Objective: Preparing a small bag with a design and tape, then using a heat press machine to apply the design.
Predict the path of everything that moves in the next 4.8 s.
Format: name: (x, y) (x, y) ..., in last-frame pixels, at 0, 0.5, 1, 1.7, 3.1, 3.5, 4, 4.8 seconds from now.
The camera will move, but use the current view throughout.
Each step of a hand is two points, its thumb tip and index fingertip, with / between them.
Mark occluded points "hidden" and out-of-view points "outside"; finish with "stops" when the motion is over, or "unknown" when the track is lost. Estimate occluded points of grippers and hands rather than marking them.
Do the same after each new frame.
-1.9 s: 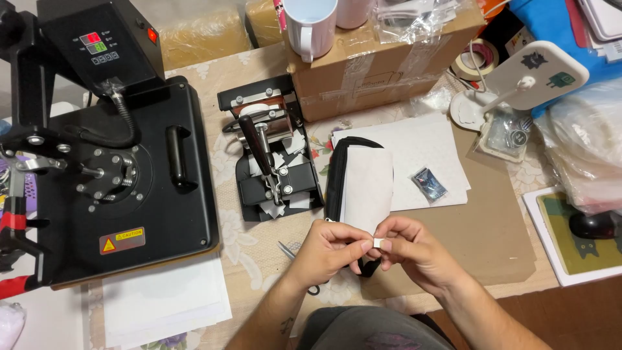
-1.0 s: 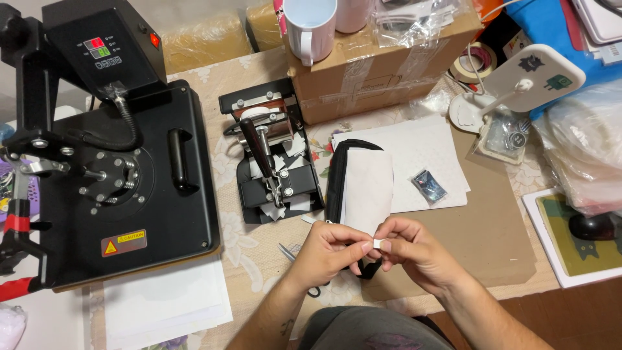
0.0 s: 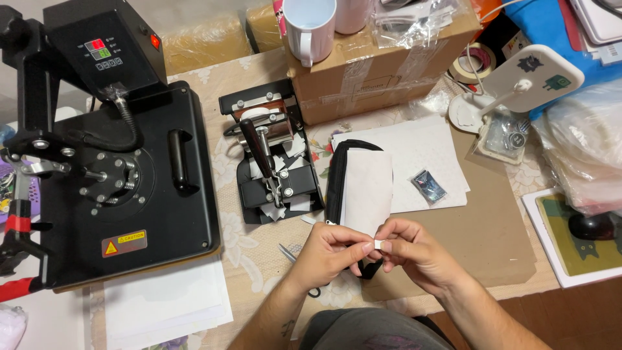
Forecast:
black zip pouch with white transfer paper: (360, 198) (360, 198) (360, 198) (360, 198) (363, 184) (359, 184) (360, 185) (372, 189)
small white tape strip: (378, 245) (376, 244) (372, 243) (362, 242) hidden hidden (393, 138) (428, 156)
left hand: (372, 246)/(380, 245) (372, 245)/(379, 244) (367, 245)/(375, 243) (362, 241)/(368, 240) (397, 236)/(391, 217) (388, 232)/(395, 205) (382, 235)/(392, 205) (346, 230)/(333, 226)
right hand: (380, 246)/(379, 243) (379, 246)/(378, 243) (374, 244)/(374, 243) (374, 242)/(362, 235) (468, 125)/(461, 115) (464, 114)/(461, 107) (379, 169)/(398, 144) (408, 171)/(430, 163)

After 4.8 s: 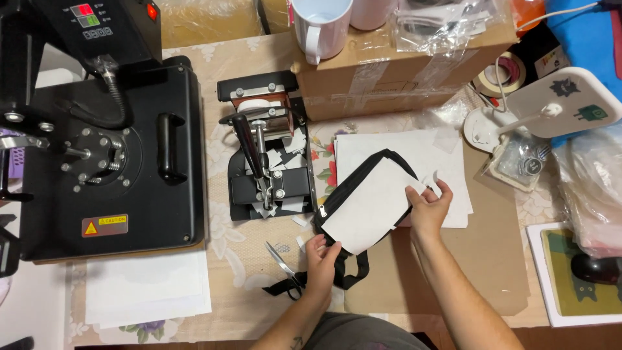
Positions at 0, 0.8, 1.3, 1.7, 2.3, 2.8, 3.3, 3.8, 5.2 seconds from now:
small white tape strip: (435, 176) (443, 197) (445, 192) (418, 191) (361, 203) (359, 203) (364, 197) (365, 196) (370, 195)
left hand: (337, 243)/(324, 235) (391, 257)/(385, 224) (380, 248)/(386, 223) (385, 256)/(385, 225) (381, 259)/(387, 225) stops
right hand: (411, 189)/(436, 183) (415, 210)/(447, 205) (419, 205)/(449, 197) (418, 191)/(425, 189) (368, 197)/(370, 199) (367, 199)/(370, 197) (367, 198)/(372, 196) (370, 197)/(374, 198) (381, 212)/(375, 198)

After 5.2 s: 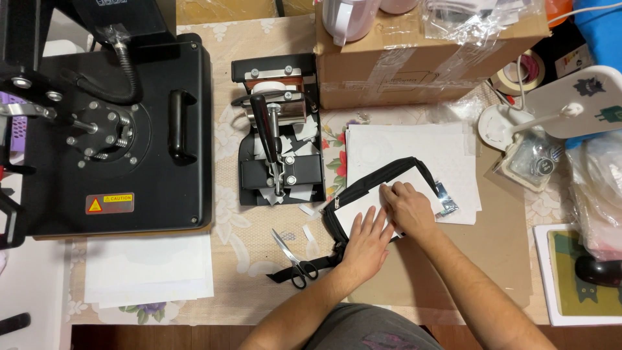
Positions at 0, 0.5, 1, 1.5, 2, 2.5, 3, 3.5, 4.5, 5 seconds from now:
small white tape strip: (307, 210) (307, 210) (307, 210) (307, 210) (307, 210) (308, 210) (356, 234) (374, 244) (384, 288) (388, 291)
left hand: (387, 251)/(393, 221) (387, 251)/(390, 225) (387, 251)/(391, 223) (385, 251)/(392, 220) (306, 235)/(311, 229) (307, 228)/(310, 230) (364, 246)/(362, 232) (368, 265)/(371, 265) (377, 287)/(386, 290) (379, 289)/(387, 290)
right hand: (390, 203)/(385, 189) (382, 203)/(375, 195) (384, 201)/(375, 193) (387, 199)/(378, 191) (433, 184)/(428, 176) (467, 186)/(463, 183) (355, 245)/(356, 233) (374, 249)/(370, 250) (384, 295)/(374, 259) (390, 298)/(376, 266)

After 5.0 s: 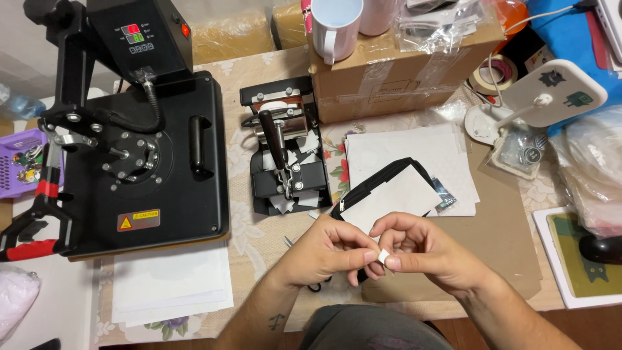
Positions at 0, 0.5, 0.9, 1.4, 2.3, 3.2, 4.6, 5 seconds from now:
small white tape strip: (384, 257) (384, 252) (393, 253) (452, 231) hidden (440, 172) (442, 209) (443, 209)
left hand: (376, 256)/(384, 259) (380, 252)/(385, 253) (389, 253)/(392, 256) (374, 220)/(377, 222) (412, 210)/(413, 204) (336, 235)/(337, 235) (399, 234)/(393, 213) (402, 235)/(398, 213)
right hand: (386, 263)/(373, 239) (392, 252)/(384, 242) (408, 253)/(397, 251) (470, 238)/(472, 235) (483, 157)/(501, 142) (438, 190)/(448, 177) (420, 222)/(447, 215) (408, 224)/(445, 213)

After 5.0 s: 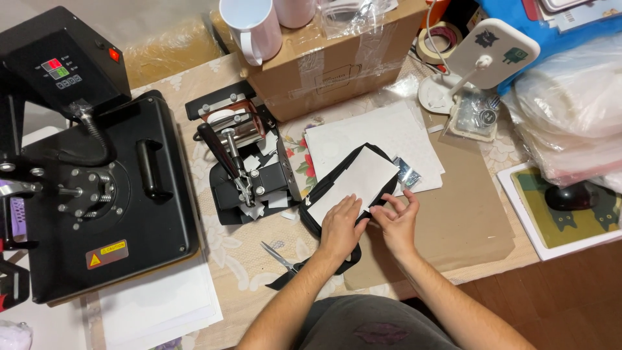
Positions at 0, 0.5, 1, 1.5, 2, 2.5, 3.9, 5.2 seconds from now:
black zip pouch with white transfer paper: (350, 190) (349, 188) (349, 188) (346, 184) (344, 183) (349, 199) (349, 203) (356, 202)
small white tape strip: (402, 188) (398, 184) (396, 181) (394, 174) (391, 168) (389, 162) (386, 175) hidden
left hand: (367, 221)/(360, 200) (365, 216)/(360, 200) (364, 213)/(362, 201) (352, 202)/(353, 193) (352, 203)/(351, 199) (360, 220)/(359, 221) stops
right hand: (371, 209)/(406, 191) (371, 212)/(403, 187) (371, 208)/(401, 186) (355, 197)/(377, 178) (355, 191)/(352, 182) (397, 154)/(402, 161) (384, 176)/(393, 176) (391, 177)/(396, 182)

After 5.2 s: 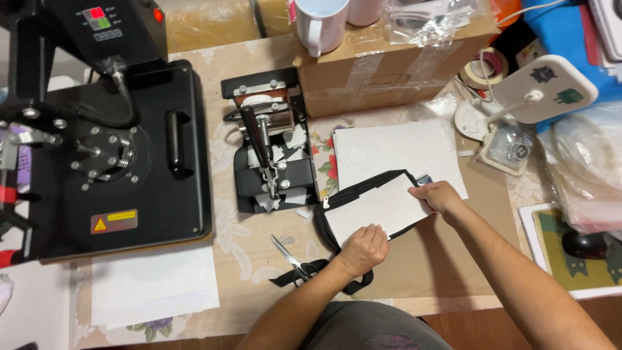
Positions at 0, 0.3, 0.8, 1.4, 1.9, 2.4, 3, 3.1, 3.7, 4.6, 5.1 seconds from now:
black and red heat press lever handle: (5, 259) (5, 259) (5, 259) (16, 258) (14, 261) (24, 262) (31, 255) (31, 256) (36, 254) outside hidden
left hand: (384, 234)/(383, 234) (386, 245)/(377, 238) (173, 265)/(180, 263) (5, 174)/outside (39, 162)/(10, 136) (35, 166)/(7, 145) (33, 166)/(7, 143) (34, 167)/(9, 143) (29, 168)/(6, 144) (12, 168)/outside (10, 169)/outside
right hand: (413, 191)/(417, 197) (412, 190)/(425, 198) (311, 184)/(310, 171) outside outside outside outside outside outside outside unknown

